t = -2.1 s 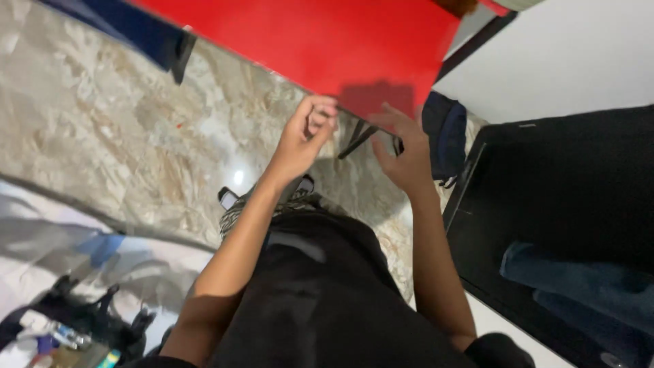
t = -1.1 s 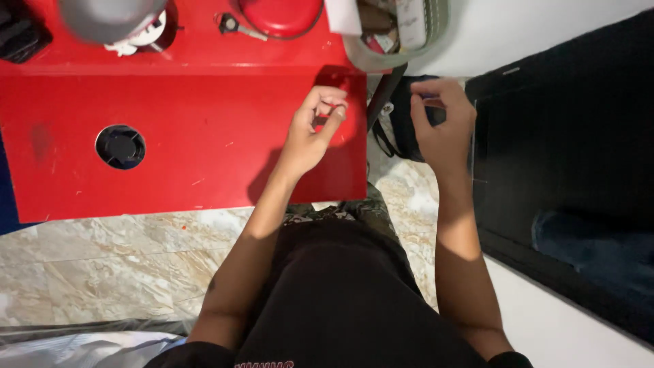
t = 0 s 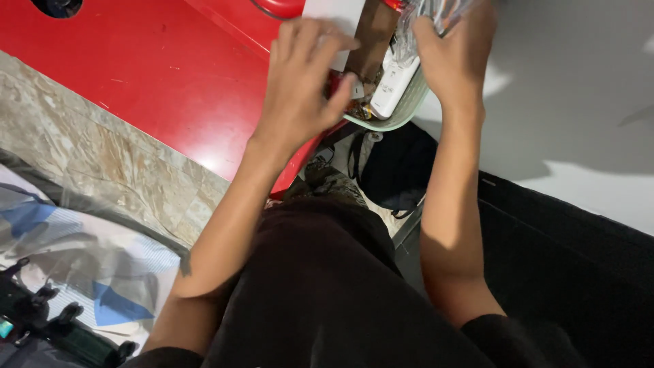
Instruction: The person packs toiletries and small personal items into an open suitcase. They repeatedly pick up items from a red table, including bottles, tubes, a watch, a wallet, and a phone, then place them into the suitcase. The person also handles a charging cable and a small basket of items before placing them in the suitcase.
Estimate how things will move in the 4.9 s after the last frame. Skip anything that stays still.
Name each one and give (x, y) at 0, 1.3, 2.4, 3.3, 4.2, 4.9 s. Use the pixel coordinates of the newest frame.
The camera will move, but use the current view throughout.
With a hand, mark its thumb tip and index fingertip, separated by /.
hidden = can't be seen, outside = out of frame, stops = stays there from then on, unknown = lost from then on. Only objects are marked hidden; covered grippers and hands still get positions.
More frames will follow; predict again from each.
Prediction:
clear phone case with printed packet: (434, 18) (464, 63) (272, 101) (280, 97) stops
brown leather wallet: (372, 43) outside (231, 94) stops
white paper card: (335, 15) hidden (245, 132) stops
white remote control: (396, 77) (396, 77) (396, 77) (396, 77) (380, 65) (260, 95)
left hand: (345, 83)/(349, 44) (293, 31)/(312, 3) (233, 143)/(209, 123) (313, 101)/(314, 75) (286, 80)/(280, 48) (233, 110)/(232, 100)
right hand: (423, 21)/outside (471, 70)/(532, 12) (280, 97)/(286, 79) (372, 78)/(391, 62) (346, 91)/(400, 3) (250, 109)/(274, 85)

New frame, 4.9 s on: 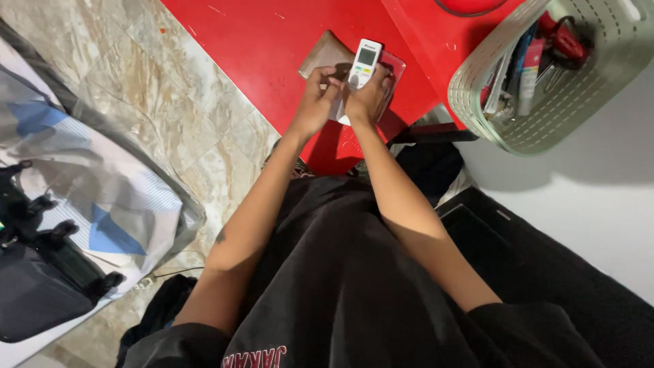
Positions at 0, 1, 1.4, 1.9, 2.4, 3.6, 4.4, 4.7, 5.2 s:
silver metal wristwatch: hidden hidden hidden hidden hidden (534, 79) (619, 111) (611, 113) (488, 133)
bunch of pens and pink tube: (521, 70) (521, 70) (548, 72) (549, 67) (536, 64) (536, 96) (549, 64) stops
left hand: (335, 82)/(334, 71) (513, 101)/(523, 95) (498, 75)/(518, 46) (519, 63)/(529, 59) (487, 96)/(507, 68) (533, 85)/(545, 82) (597, 122)/(615, 66) (573, 133)/(592, 70) (483, 146)/(500, 112)
right hand: (341, 84)/(377, 68) (589, 103)/(601, 87) (545, 92)/(566, 64) (558, 72)/(572, 58) (534, 83)/(552, 72) (551, 73)/(553, 57) (640, 128)/(651, 107) (583, 126)/(618, 124) (479, 146)/(509, 115)

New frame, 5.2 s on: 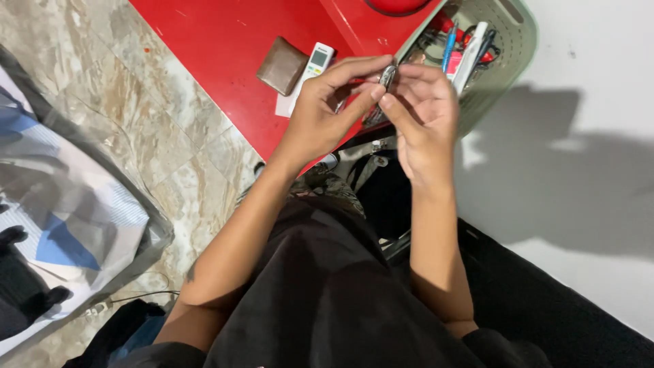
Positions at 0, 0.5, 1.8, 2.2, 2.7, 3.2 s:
silver metal wristwatch: (385, 84) (321, 119) (225, 113) (180, 126) (148, 137) (56, 168)
left hand: (379, 93)/(388, 59) (325, 111)/(333, 88) (233, 153)/(207, 104) (183, 157)/(172, 133) (157, 162)/(150, 145) (85, 210)/(60, 185)
right hand: (383, 100)/(404, 70) (341, 111)/(346, 81) (240, 108)/(231, 81) (189, 124)/(187, 98) (154, 156)/(143, 115) (62, 171)/(44, 146)

